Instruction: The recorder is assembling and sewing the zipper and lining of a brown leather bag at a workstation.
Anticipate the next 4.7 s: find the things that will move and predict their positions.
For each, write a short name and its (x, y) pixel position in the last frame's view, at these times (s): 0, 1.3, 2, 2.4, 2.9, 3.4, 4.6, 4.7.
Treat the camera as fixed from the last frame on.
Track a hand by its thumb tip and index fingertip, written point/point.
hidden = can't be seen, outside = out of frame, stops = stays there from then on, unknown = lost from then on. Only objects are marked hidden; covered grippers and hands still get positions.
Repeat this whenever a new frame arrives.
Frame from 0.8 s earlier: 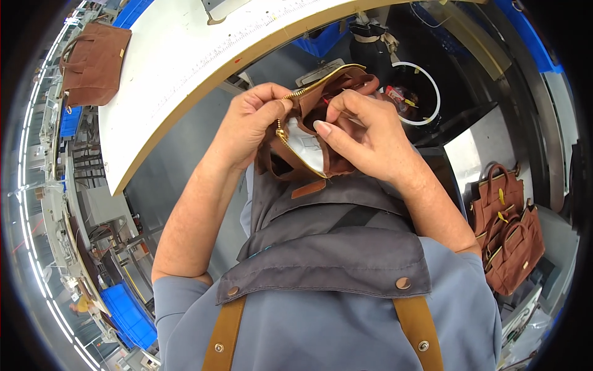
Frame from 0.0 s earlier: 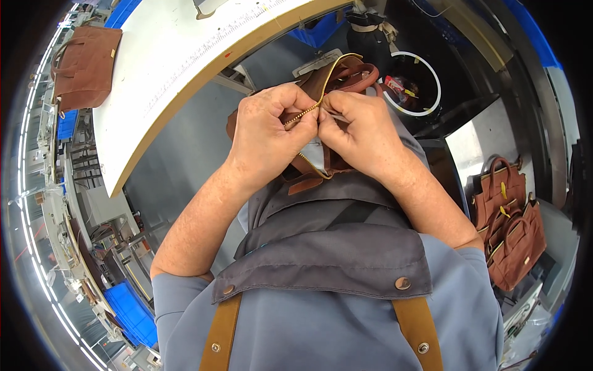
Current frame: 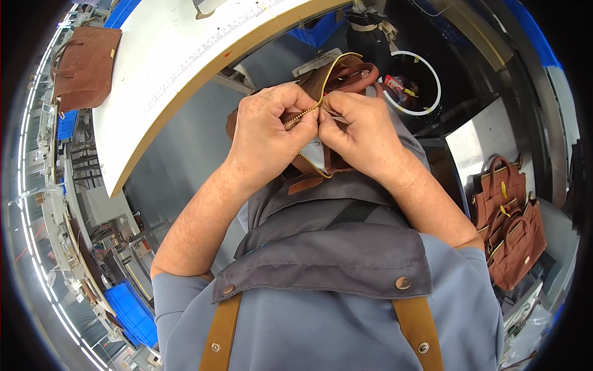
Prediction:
brown bag with gold zipper and lining: (310, 125) (310, 124) (309, 126) (315, 127) (321, 123) stops
small metal thread snips: (339, 119) (333, 104) hidden hidden (381, 113) (372, 115) (391, 121) (387, 119)
left hand: (308, 112)/(307, 113) (306, 92)/(315, 83) (314, 110)/(314, 100) (318, 104)/(318, 104) (340, 117)/(338, 113) (345, 121)/(343, 117) (346, 113)/(346, 110) (342, 113)/(345, 108)
right hand: (320, 119)/(333, 121) (310, 108)/(322, 103) (331, 123)/(341, 126) (331, 110)/(333, 112) (383, 122)/(382, 96) (377, 127)/(383, 112) (351, 122)/(358, 126) (351, 118)/(350, 122)

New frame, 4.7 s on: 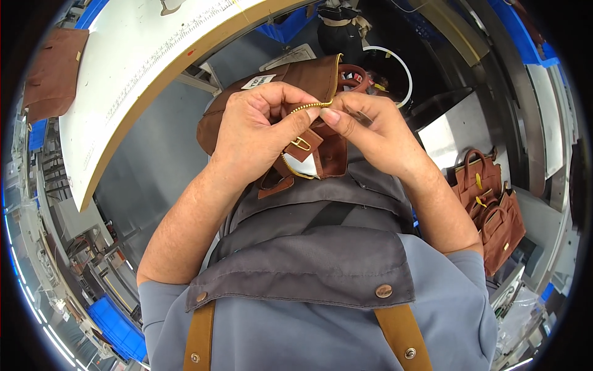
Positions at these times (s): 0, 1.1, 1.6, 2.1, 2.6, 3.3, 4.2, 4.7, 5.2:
brown bag with gold zipper and lining: (292, 121) (290, 125) (277, 122) (273, 134) (277, 145) (313, 120) (354, 121) (358, 115) (364, 100)
small metal thread snips: (361, 118) (325, 106) (339, 151) (301, 102) (354, 131) (435, 170) (502, 183) (552, 204) hidden
left hand: (313, 113)/(316, 108) (284, 98)/(287, 80) (225, 95)/(218, 98) (242, 121)/(234, 126) (205, 127)/(196, 117) (244, 68)/(242, 80) (295, 52)/(276, 25) (216, 57)/(216, 65) (90, 101)/(92, 109)
right hand: (322, 118)/(321, 122) (294, 107)/(309, 124) (315, 152)/(335, 158) (285, 112)/(295, 109) (337, 127)/(346, 123) (399, 145)/(414, 158) (451, 170)/(472, 179) (538, 195)/(528, 167) (528, 108)/(517, 91)

